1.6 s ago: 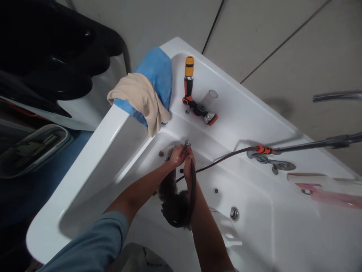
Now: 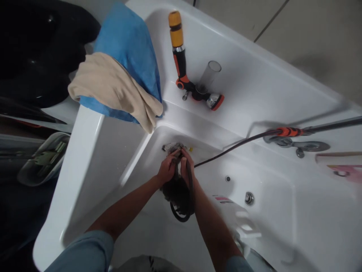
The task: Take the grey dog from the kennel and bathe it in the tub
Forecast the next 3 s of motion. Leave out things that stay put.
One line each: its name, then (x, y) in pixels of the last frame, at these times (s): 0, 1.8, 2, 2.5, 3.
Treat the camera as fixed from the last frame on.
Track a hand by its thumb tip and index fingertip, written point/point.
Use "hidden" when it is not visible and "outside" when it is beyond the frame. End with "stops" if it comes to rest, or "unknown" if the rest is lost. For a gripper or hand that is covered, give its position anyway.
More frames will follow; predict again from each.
wet grey dog: (176, 189) (178, 199) stops
dark water hose: (191, 185) (211, 190) (213, 191) (209, 188) hidden
right hand: (181, 161)/(176, 152) (188, 148)/(183, 153) (191, 148)/(185, 151) (188, 146)/(182, 149) unknown

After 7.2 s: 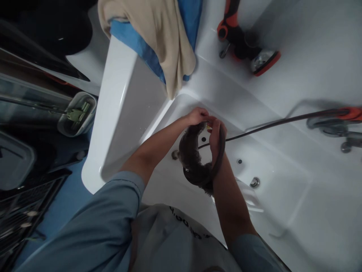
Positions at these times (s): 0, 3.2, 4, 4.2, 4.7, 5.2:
wet grey dog: (190, 153) (186, 157) (196, 165) (198, 168) (197, 162) (195, 160)
dark water hose: (221, 153) (193, 155) (175, 170) (177, 169) (179, 171) (175, 173)
left hand: (212, 118)/(205, 120) (188, 125)/(192, 125) (172, 128)/(176, 130) (173, 134)/(173, 136) (172, 135)/(170, 132) (168, 133)/(166, 134)
right hand: (217, 116)/(207, 120) (186, 129)/(185, 126) (162, 149)/(162, 144) (167, 146)/(168, 141) (166, 148)/(167, 143) (159, 148)/(160, 145)

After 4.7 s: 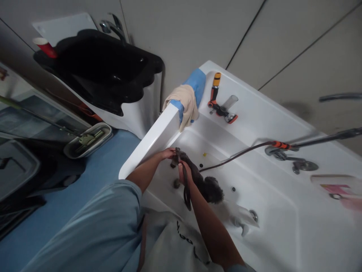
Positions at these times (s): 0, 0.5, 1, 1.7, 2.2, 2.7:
right hand: (177, 163)/(176, 161) (172, 162)/(171, 162) (172, 163)/(171, 163) (171, 164)/(171, 164) (171, 165)/(170, 164) (168, 164)/(168, 164)

